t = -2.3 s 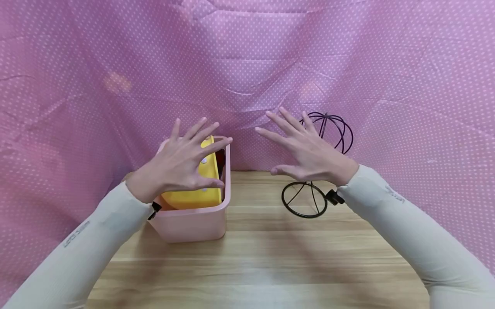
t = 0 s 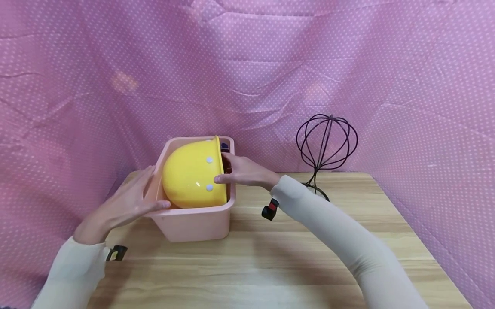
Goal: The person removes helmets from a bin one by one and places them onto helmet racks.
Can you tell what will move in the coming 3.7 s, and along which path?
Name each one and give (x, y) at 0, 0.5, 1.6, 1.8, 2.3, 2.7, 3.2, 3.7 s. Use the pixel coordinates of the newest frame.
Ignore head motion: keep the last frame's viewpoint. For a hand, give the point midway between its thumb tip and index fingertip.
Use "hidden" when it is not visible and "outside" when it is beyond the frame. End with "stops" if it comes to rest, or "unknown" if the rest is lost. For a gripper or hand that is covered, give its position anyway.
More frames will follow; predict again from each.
yellow hard hat: (196, 174) (195, 175) (195, 175) (196, 174) (197, 168) (202, 156) (220, 130) (259, 98)
right hand: (211, 168) (205, 180) (206, 171) (209, 169) (216, 163) (223, 153) (247, 133) (290, 104)

